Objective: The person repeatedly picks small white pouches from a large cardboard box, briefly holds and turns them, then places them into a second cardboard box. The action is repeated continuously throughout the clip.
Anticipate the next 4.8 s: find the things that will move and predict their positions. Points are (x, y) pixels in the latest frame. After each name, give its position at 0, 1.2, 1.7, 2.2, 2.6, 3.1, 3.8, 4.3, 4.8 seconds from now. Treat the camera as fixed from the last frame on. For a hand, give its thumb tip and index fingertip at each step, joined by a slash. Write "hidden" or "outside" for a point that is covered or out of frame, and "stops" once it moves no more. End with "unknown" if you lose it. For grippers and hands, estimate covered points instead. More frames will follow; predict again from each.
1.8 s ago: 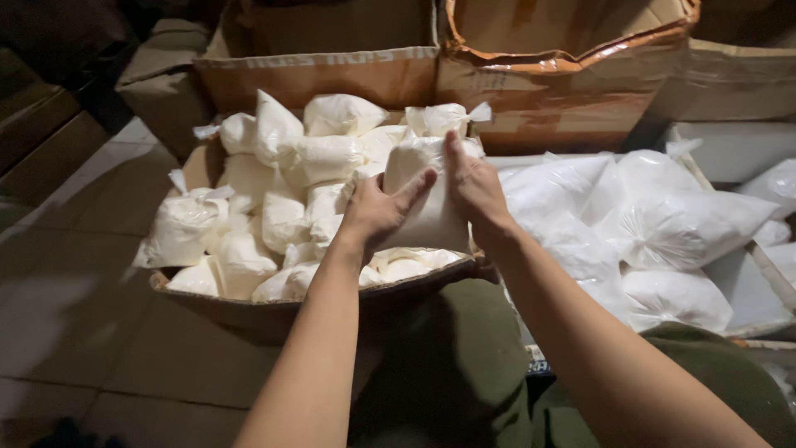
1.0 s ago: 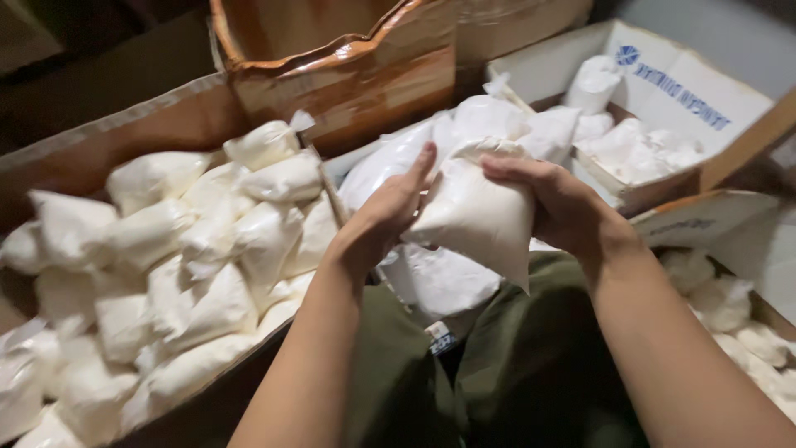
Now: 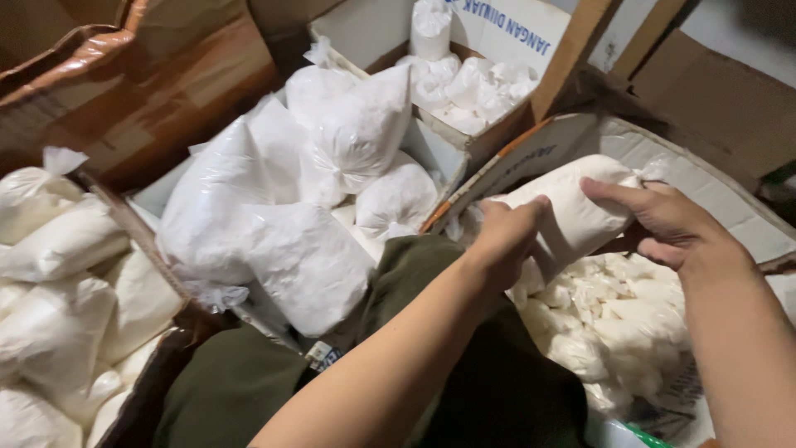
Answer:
small cream-white powder pouch: (566, 209) (607, 329) (588, 324) hidden hidden hidden hidden hidden hidden
left hand: (543, 200)/(508, 209) (618, 300)/(609, 307) (591, 368)/(579, 362) (573, 364)/(569, 360) (599, 341)/(599, 337) (600, 289)/(585, 273) (436, 248)/(424, 257) (150, 342)/(145, 325) (17, 381)/outside
right hand: (589, 183)/(578, 190) (607, 339)/(598, 315) (592, 306)/(562, 294) (557, 339)/(558, 336) (630, 284)/(621, 278) (606, 276)/(597, 273) (463, 199)/(467, 202) (242, 293)/(255, 292) outside/(13, 357)

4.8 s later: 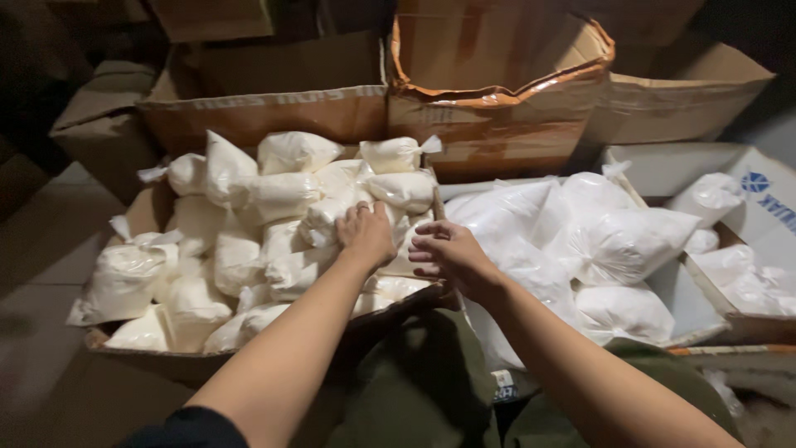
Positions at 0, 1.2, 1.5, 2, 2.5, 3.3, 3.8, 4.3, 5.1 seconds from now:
small cream-white powder pouch: (391, 227) (398, 241) (417, 244) (436, 254) (436, 257) (463, 255) (498, 265) (542, 276) (606, 290)
left hand: (386, 246)/(375, 209) (403, 261)/(366, 230) (430, 269)/(380, 225) (428, 249)/(397, 228) (408, 225)/(415, 236) (486, 265)/(486, 252) (531, 292)/(528, 274) (574, 309)/(570, 268) (612, 280)/(588, 273)
right hand: (417, 239)/(417, 233) (402, 238)/(389, 248) (406, 235)/(398, 239) (437, 231)/(420, 237) (461, 218)/(441, 225) (502, 217)/(476, 230) (557, 230)/(531, 241) (611, 230)/(570, 236) (681, 239)/(642, 248)

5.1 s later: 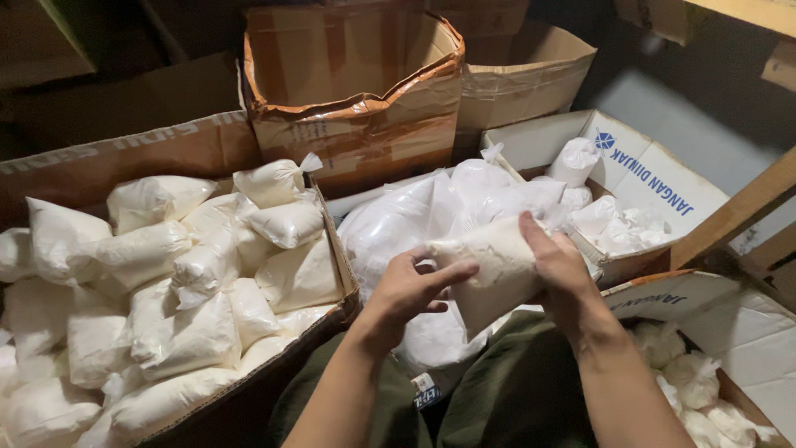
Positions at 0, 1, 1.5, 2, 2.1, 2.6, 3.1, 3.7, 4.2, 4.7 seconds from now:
small cream-white powder pouch: (493, 269) (578, 264) (642, 280) (686, 307) (697, 311) (735, 341) (748, 366) (739, 386) (781, 398) (750, 441)
left hand: (474, 268)/(461, 263) (530, 215)/(544, 258) (608, 230)/(595, 266) (653, 263)/(637, 292) (662, 269)/(654, 289) (682, 288)/(687, 314) (682, 319)/(696, 345) (682, 351)/(682, 371) (744, 380)/(738, 396) (728, 407)/(711, 421)
right hand: (527, 213)/(504, 226) (654, 231)/(596, 241) (711, 252)/(658, 257) (727, 291)/(696, 290) (736, 299)/(707, 295) (767, 336)/(789, 331) (769, 361)/(773, 339) (749, 379)/(752, 349) (783, 401)/(775, 362) outside/(735, 417)

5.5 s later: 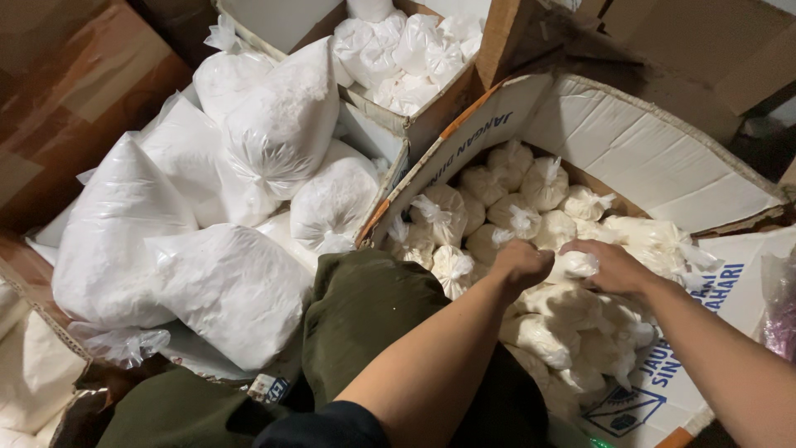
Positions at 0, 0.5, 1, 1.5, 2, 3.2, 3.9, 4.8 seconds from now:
small cream-white powder pouch: (566, 276) (567, 280) (561, 282) (555, 293) hidden hidden hidden hidden
left hand: (547, 255)/(533, 264) (547, 253)/(534, 261) (542, 250)/(527, 256) (542, 258)/(531, 258) (570, 347)/(559, 327) (561, 344)/(556, 331) (569, 306)/(552, 288) (243, 303)/(286, 299)
right hand: (581, 285)/(562, 252) (584, 285)/(573, 266) (583, 285)/(565, 276) (584, 301)/(558, 275) (557, 288)/(566, 253) (536, 280)/(544, 259) (592, 251)/(599, 230) (409, 238)/(414, 201)

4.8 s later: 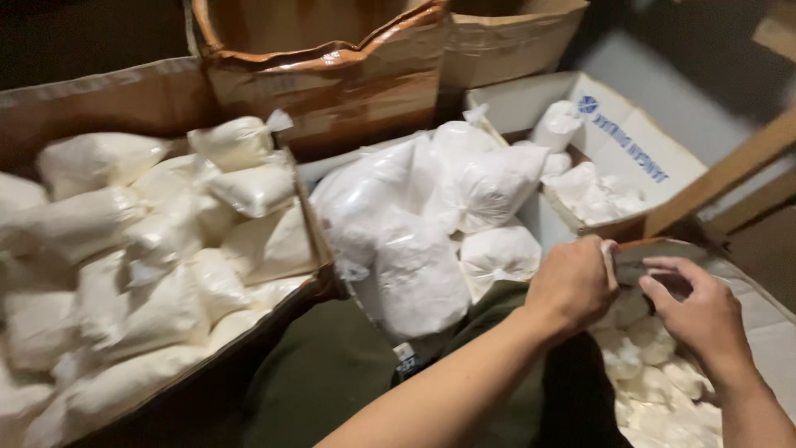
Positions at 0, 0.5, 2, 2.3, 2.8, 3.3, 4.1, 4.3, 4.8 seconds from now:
small cream-white powder pouch: (157, 312) (157, 312) (149, 303) (163, 313) (199, 316) (190, 328) (245, 335) (285, 329) (394, 272)
left hand: (616, 245)/(607, 262) (422, 271)/(427, 252) (94, 320)/(51, 325) (73, 330)/(70, 327) (124, 305)/(78, 322) (139, 314)/(167, 309) (176, 289)/(205, 349) (215, 274)/(253, 311) (342, 276)/(361, 271)
right hand: (647, 284)/(654, 266) (454, 260)/(452, 241) (119, 325)/(174, 258) (130, 311)/(192, 266) (155, 314)/(155, 304) (195, 310)/(204, 311) (207, 369)/(217, 300) (250, 321)/(251, 288) (425, 215)/(395, 211)

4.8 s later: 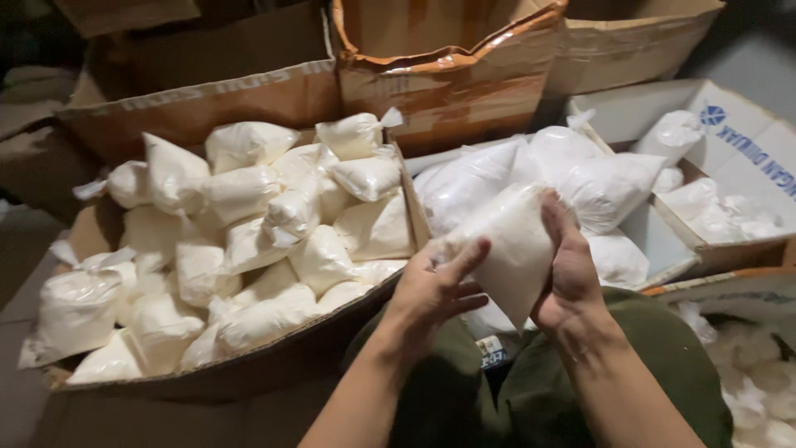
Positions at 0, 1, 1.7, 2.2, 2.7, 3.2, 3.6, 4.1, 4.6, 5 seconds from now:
small cream-white powder pouch: (507, 251) (665, 270) (745, 308) outside outside outside (740, 438) hidden hidden hidden
left hand: (481, 240)/(484, 243) (649, 251)/(642, 267) (730, 281)/(680, 300) (784, 305)/(780, 307) outside outside/(761, 373) outside/(760, 354) (790, 442)/(770, 420) outside outside
right hand: (556, 195)/(519, 193) (760, 225)/(659, 230) outside/(748, 283) outside outside outside outside/(697, 438) outside outside outside

